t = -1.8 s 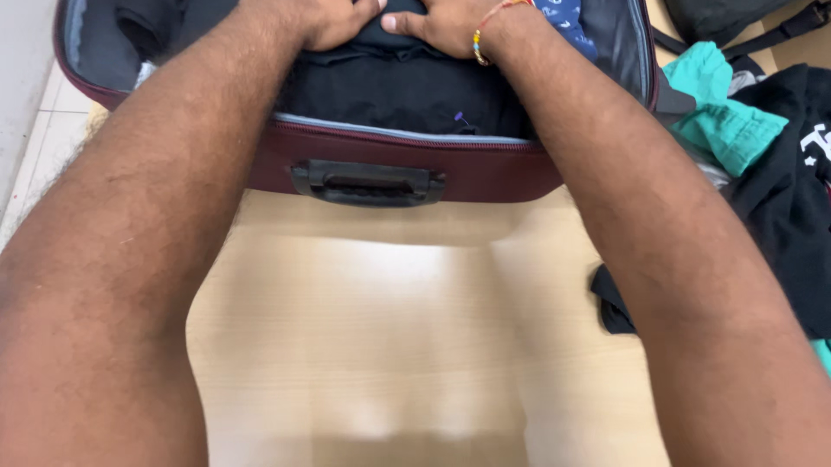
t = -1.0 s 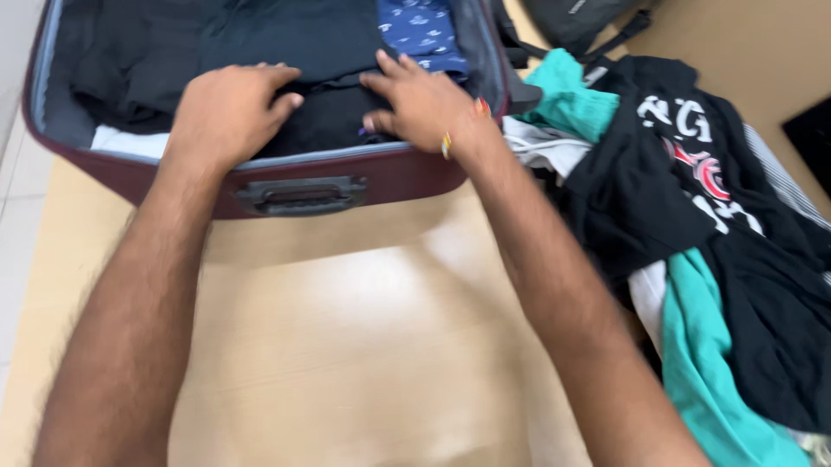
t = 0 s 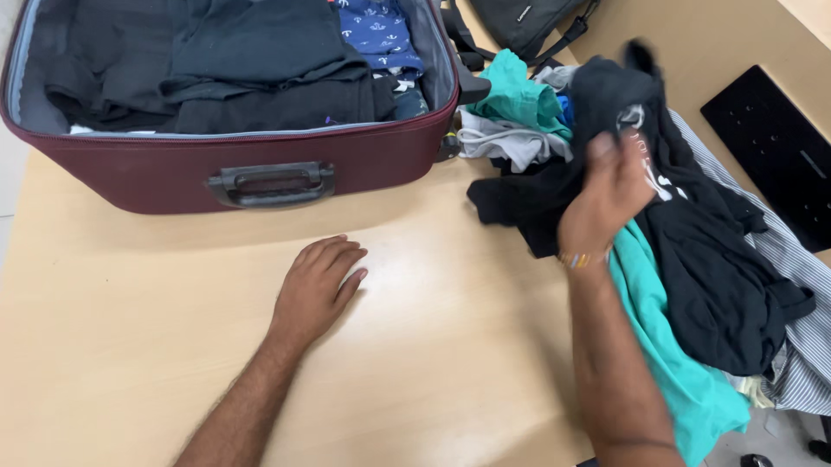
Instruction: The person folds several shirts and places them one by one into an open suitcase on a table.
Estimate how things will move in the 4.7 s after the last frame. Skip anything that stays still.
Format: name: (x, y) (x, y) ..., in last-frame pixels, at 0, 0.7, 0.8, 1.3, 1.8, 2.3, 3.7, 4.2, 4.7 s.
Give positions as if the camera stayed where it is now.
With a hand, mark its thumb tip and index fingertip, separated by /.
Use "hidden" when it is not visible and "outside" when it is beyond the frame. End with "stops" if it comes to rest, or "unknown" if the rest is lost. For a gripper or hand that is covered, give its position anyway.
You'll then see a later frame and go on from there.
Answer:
black printed T-shirt: (649, 195) (510, 320) (506, 323) (521, 197) (411, 279) (351, 359) (301, 337) (297, 319) (296, 319)
left hand: (363, 277)/(361, 257) (345, 293)/(364, 277) (319, 258)/(339, 243) (214, 161)/(225, 152) outside/(148, 379) (310, 330)/(315, 304) (250, 337)/(242, 292) (229, 298)/(224, 252) (234, 345)/(213, 323)
right hand: (594, 151)/(584, 145) (430, 320)/(425, 259) (457, 285)/(447, 243) (655, 127)/(660, 93) (339, 125)/(303, 85) (371, 252)/(376, 247) (438, 312)/(441, 290) (449, 301)/(449, 278) (445, 263)/(430, 224)

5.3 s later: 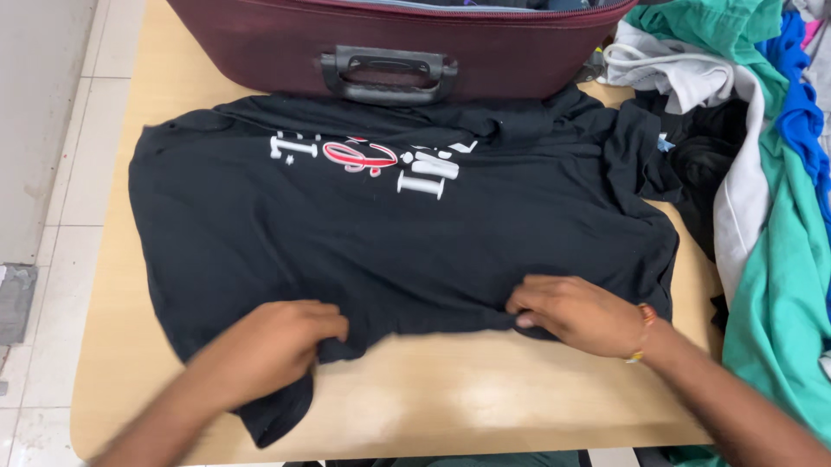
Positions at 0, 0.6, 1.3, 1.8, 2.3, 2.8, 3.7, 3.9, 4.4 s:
black printed T-shirt: (390, 233) (406, 219) (407, 222) (416, 269) (403, 292) (420, 296) (427, 286) (428, 264) (406, 302)
left hand: (307, 346)/(333, 333) (360, 230)/(364, 188) (351, 274)/(350, 199) (367, 315)/(366, 252) (283, 267)/(258, 232) (338, 159)/(343, 132) (227, 136)/(234, 106) (99, 53)/(123, 39) (175, 252)/(201, 250)
right hand: (520, 327)/(517, 317) (563, 311)/(570, 258) (674, 213)/(658, 192) (580, 326)/(574, 266) (509, 345)/(503, 274) (564, 250)/(577, 224) (655, 141)/(663, 126) (673, 129)/(671, 101) (679, 233)/(664, 221)

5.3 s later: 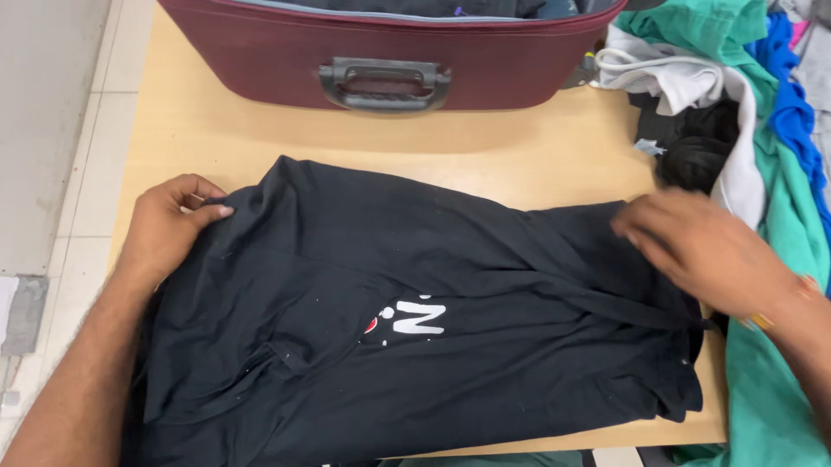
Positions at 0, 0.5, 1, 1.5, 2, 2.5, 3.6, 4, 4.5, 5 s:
black printed T-shirt: (409, 318) (400, 265) (402, 254) (412, 306) (407, 290) (386, 246) (392, 260) (373, 254) (376, 247) (477, 238)
left hand: (223, 215)/(218, 198) (130, 131)/(126, 122) (137, 115)/(131, 95) (160, 297)/(165, 276) (475, 329)/(470, 251) (430, 289)/(444, 217) (526, 293)/(509, 244) (496, 277)/(484, 214) (483, 276)/(446, 207) (554, 246)/(541, 203)
right hand: (632, 257)/(622, 234) (634, 144)/(632, 129) (657, 142)/(660, 117) (691, 316)/(668, 290) (521, 273)/(535, 211) (515, 251)/(542, 194) (497, 173)/(508, 151) (467, 235)/(457, 192) (547, 258)/(581, 210) (614, 173)/(639, 126)

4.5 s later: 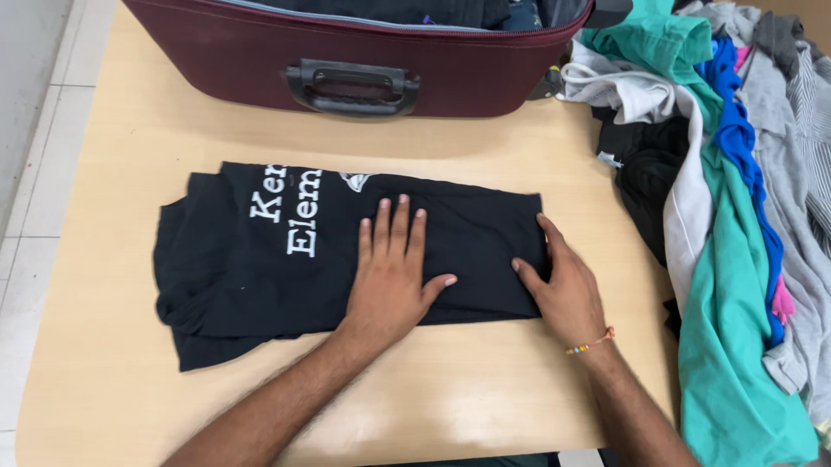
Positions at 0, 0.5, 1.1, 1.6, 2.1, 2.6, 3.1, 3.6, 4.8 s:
black printed T-shirt: (351, 253) (456, 249) (388, 247) (390, 259) (443, 285) (513, 132) outside outside outside
blue T-shirt with white logos: (740, 149) (740, 149) (740, 149) (740, 149) (740, 149) (740, 149) (740, 149) (740, 149) (736, 106)
left hand: (456, 281)/(419, 214) (522, 251)/(510, 210) (360, 242)/(330, 182) (369, 289)/(334, 230) (414, 244)/(383, 193) (414, 162)/(402, 129) outside outside (463, 97)/(469, 14)
right hand: (518, 264)/(548, 217) (573, 179)/(593, 136) (393, 276)/(402, 211) (448, 272)/(486, 214) (516, 252)/(527, 233) (554, 191)/(630, 125) unknown

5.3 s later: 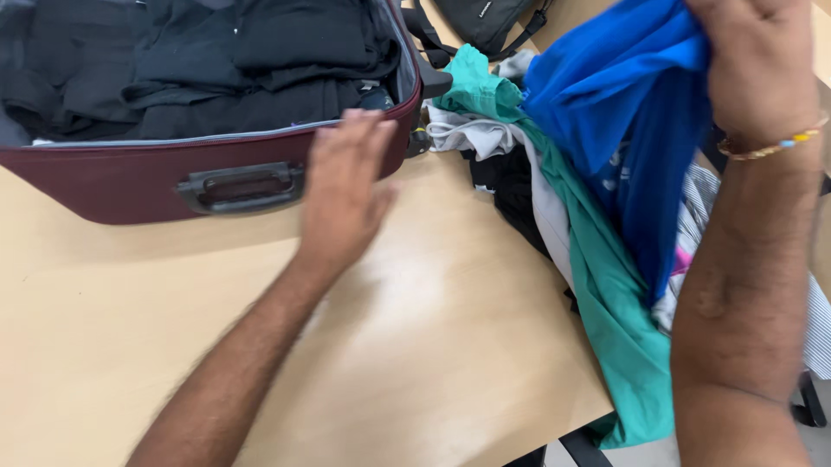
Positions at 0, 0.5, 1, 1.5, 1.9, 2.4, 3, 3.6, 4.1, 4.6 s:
blue T-shirt with white logos: (623, 117) (349, 237) (385, 313) (337, 316) (199, 347) (280, 322) (312, 344) (343, 361) (308, 340) (310, 311)
left hand: (396, 182)/(379, 116) (224, 212)/(231, 182) (199, 292)/(193, 266) (172, 303)/(175, 293) outside (7, 194)/(0, 187) (119, 204)/(101, 213) (214, 377)/(208, 349) (166, 294)/(133, 236) (220, 314)/(206, 262)

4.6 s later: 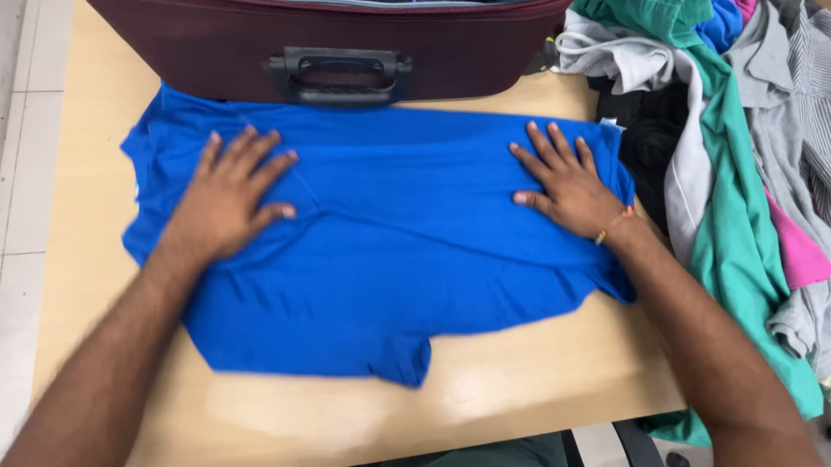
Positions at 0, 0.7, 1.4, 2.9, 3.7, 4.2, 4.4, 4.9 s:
blue T-shirt with white logos: (383, 227) (389, 205) (387, 201) (324, 206) (419, 213) (377, 224) (360, 228) (363, 225)
left hand: (295, 213)/(286, 155) (316, 245)/(323, 231) (334, 259)/(336, 204) (486, 278)/(487, 203) (639, 210)/(627, 200) (377, 252)/(356, 223) (444, 270)/(425, 205) (512, 314)/(498, 247)
right hand: (514, 205)/(513, 150) (363, 298)/(361, 292) (451, 297)/(458, 269) (502, 223)/(498, 171) (627, 145)/(624, 116) (410, 161)/(410, 138) (428, 213)/(420, 170) (498, 201)/(523, 152)

